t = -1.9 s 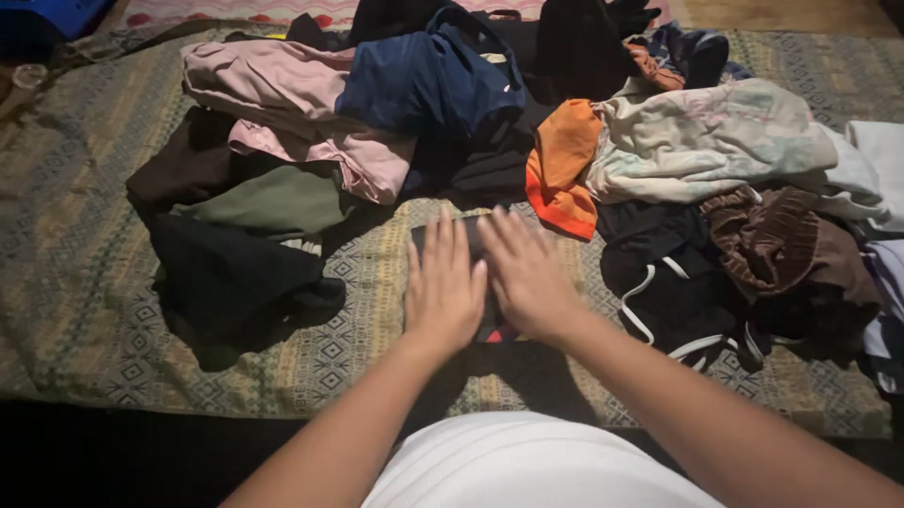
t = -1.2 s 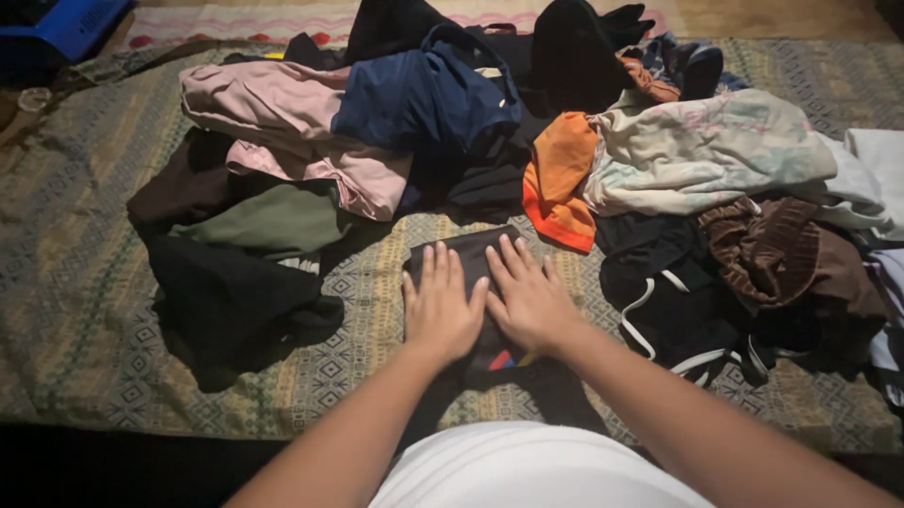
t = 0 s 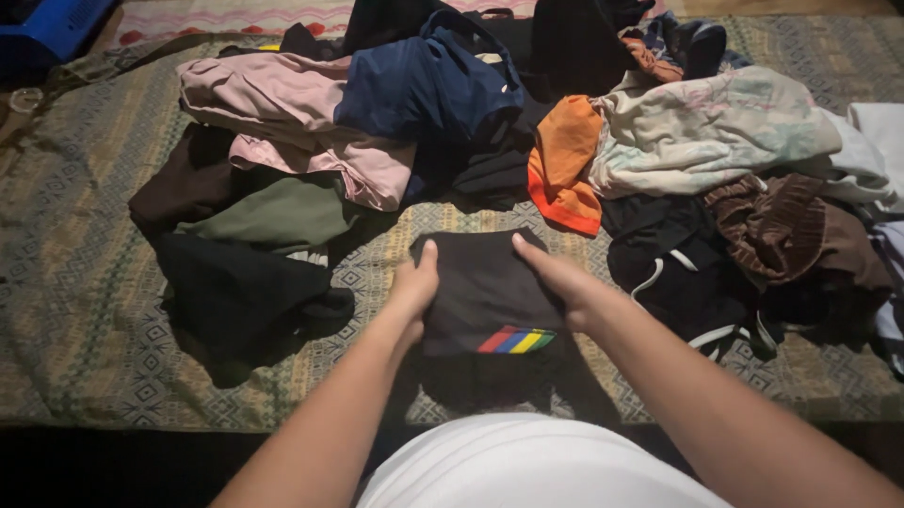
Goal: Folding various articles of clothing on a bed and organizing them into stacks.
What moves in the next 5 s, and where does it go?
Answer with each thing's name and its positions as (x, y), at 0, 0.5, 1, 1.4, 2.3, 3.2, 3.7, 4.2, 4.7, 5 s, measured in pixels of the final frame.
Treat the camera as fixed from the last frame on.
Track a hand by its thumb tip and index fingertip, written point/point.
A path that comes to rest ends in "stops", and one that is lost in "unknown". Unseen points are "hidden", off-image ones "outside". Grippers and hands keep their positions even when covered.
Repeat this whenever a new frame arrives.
dark folded shorts with rainbow stripes: (486, 294) (478, 257) (517, 226) (560, 220) (194, 229) outside outside (60, 313) stops
bunch of black and olive green clothes: (257, 262) (257, 262) (257, 262) (257, 262) hidden (166, 167) (325, 46) (353, 66) (315, 52) (315, 52)
left hand: (429, 241)/(423, 258) (414, 196)/(434, 198) (430, 180)/(443, 180) (484, 184)/(483, 184) (209, 243)/(242, 199) outside outside/(43, 223) (68, 311)/(107, 288) (52, 312)/(85, 297) (51, 301)/(73, 299)
right hand: (516, 240)/(501, 268) (530, 227)/(502, 233) (552, 189)/(519, 198) (579, 217)/(547, 189) (337, 175)/(323, 187) (252, 123)/(268, 122) (448, 45)/(433, 51) (490, 81)/(461, 94) (508, 152)/(487, 165) (491, 166)/(477, 182)

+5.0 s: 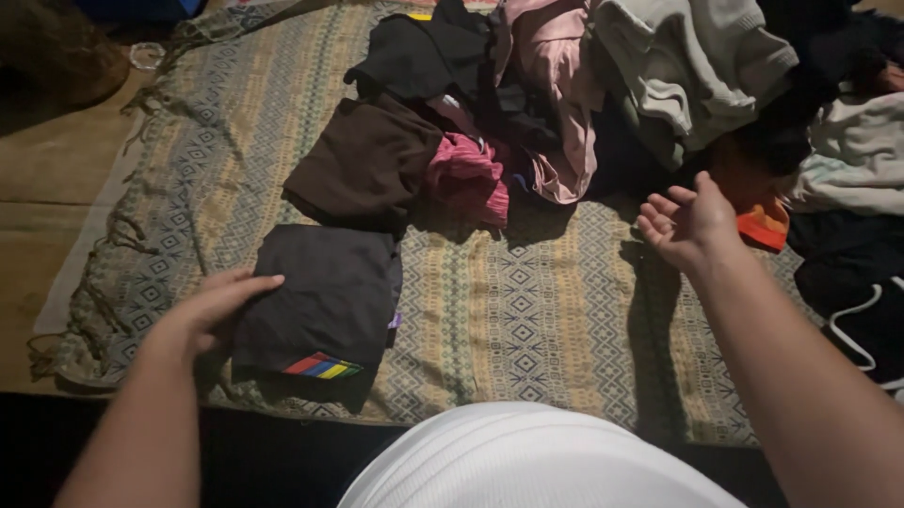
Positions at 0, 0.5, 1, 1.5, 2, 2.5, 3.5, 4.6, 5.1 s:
dark folded shorts with rainbow stripes: (321, 303) (314, 281) (314, 281) (314, 281) (314, 281) (314, 281) (326, 281) (322, 293) (322, 293)
dark brown garment: (362, 162) (362, 162) (362, 162) (362, 162) (362, 162) (406, 130) (452, 28) stops
magenta striped garment: (469, 176) (469, 176) (469, 176) (469, 176) (469, 176) (473, 127) (458, 130) stops
left hand: (278, 281)/(280, 279) (150, 319)/(105, 331) (129, 340)/(62, 342) (412, 249)/(377, 193) (399, 268)/(389, 218) (408, 263)/(393, 215) (286, 241)/(242, 238) (279, 218)/(236, 189) (338, 255)/(307, 217)
right hand: (706, 173)/(669, 187) (676, 200)/(647, 209) (673, 200)/(649, 210) (480, 224)/(480, 184) (455, 220)/(428, 167) (477, 81)/(472, 56) (493, 110)/(520, 78) (334, 266)/(345, 203) (344, 302)/(378, 226)

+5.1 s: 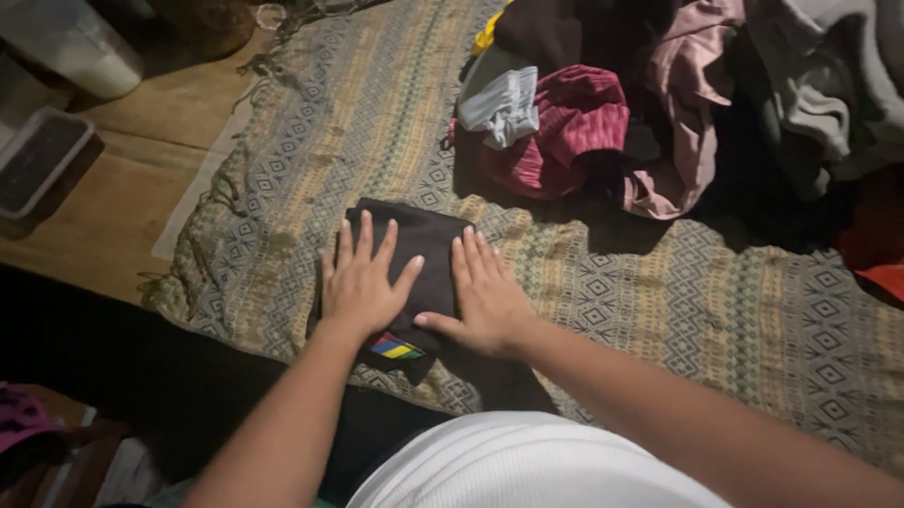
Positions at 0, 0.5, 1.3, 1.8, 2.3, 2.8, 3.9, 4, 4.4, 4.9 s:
brown shorts with white trim: hidden hidden outside outside outside outside (869, 82) (892, 78) (731, 70) (862, 319)
left hand: (419, 264)/(391, 220) (578, 232)/(550, 158) (873, 281)/(862, 192) outside outside outside (648, 6)/(645, 13) outside (540, 204)/(549, 200) outside
right hand: (421, 315)/(462, 237) (681, 251)/(752, 182) outside outside outside unknown

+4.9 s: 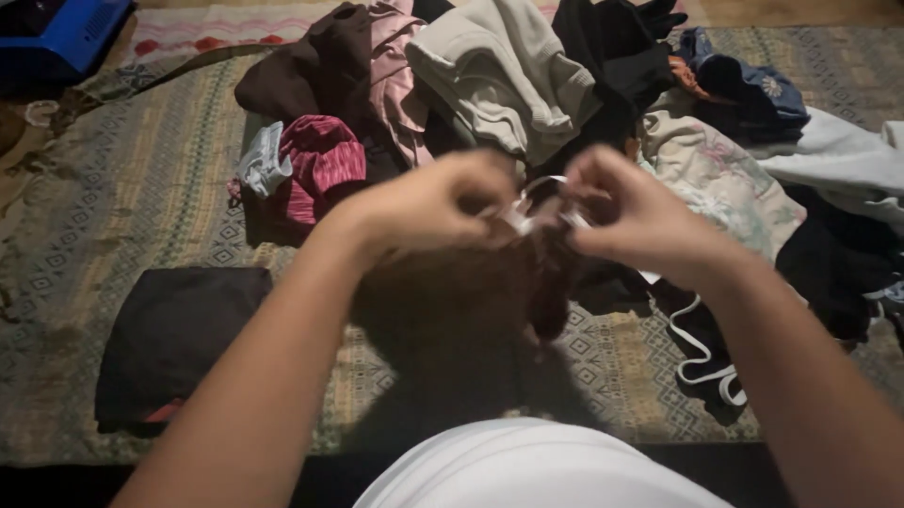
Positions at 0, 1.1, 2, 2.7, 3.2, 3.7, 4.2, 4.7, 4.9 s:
brown shorts with white trim: (544, 261) (431, 109) (526, 278) (515, 286) (548, 290) (549, 289) (498, 283) (474, 287) (466, 280)
left hand: (494, 248)/(508, 232) (434, 92)/(406, 29) (483, 219)/(457, 211) (419, 217)/(412, 211) (502, 256)/(503, 235) (526, 241)/(489, 213) (477, 248)/(463, 260) (453, 240)/(457, 250) (439, 233)/(446, 243)
right hand: (574, 238)/(571, 196) (621, 5)/(548, 22) (576, 261)/(580, 268) (602, 254)/(609, 254) (600, 256)/(603, 258) (600, 249)/(603, 252) (509, 248)/(528, 219) (459, 280)/(447, 262) (488, 239)/(510, 216)

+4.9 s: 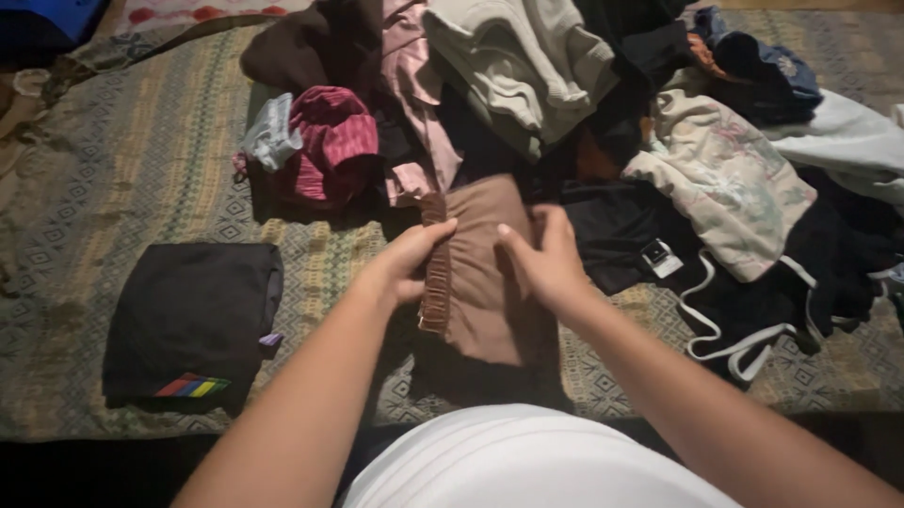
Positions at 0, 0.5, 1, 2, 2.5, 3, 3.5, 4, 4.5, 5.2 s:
brown shorts with white trim: (477, 271) (285, 271) (176, 309) (169, 326) stops
cream floral garment: (725, 181) (725, 181) (725, 181) (725, 181) (725, 149) (687, 203) (539, 58) (430, 246) stops
blue daisy-print shorts: (760, 71) (760, 71) (760, 71) (760, 71) (760, 71) (760, 71) (780, 61) (743, 82) (616, 232) (567, 240)
left hand: (452, 222)/(459, 233) (250, 231)/(273, 216) (171, 267)/(180, 259) (369, 226)/(316, 155) (594, 241)/(589, 175) (645, 151)/(660, 160) (530, 7)/(525, 36) (556, 104)/(533, 95) (591, 204)/(579, 203) (511, 241)/(485, 238)
right hand: (504, 230)/(527, 206) (307, 261)/(322, 234) (186, 355)/(227, 260) (476, 248)/(485, 218) (703, 214)/(724, 174) (777, 75)/(746, 75) (729, 120)/(732, 94) (657, 142)/(653, 151) (576, 277)/(573, 285) (645, 219)/(647, 203)

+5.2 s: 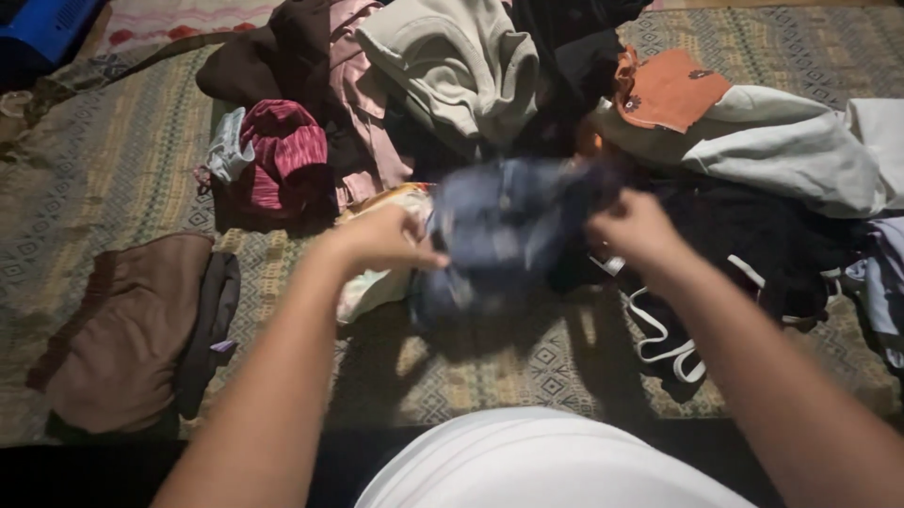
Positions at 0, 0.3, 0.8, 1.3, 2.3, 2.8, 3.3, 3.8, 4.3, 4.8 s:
blue daisy-print shorts: (506, 237) (522, 259) (542, 224) (554, 133) (522, 170) (474, 177) (496, 119) (479, 245) (484, 280) (468, 279)
left hand: (449, 239)/(424, 237) (520, 230)/(505, 199) (554, 157)/(536, 132) (406, 45)/(407, 45) outside outside/(483, 30) (396, 52)/(401, 30) (431, 338)/(436, 307) (452, 273)/(421, 272) (387, 249)/(373, 250)
right hand: (585, 215)/(588, 200) (571, 232)/(591, 219) (586, 186)/(581, 150) (743, 54)/(736, 24) outside (552, 154)/(517, 85) (604, 14)/(587, 11) (547, 306)/(524, 257) (544, 366)/(535, 346) (541, 387)/(513, 345)

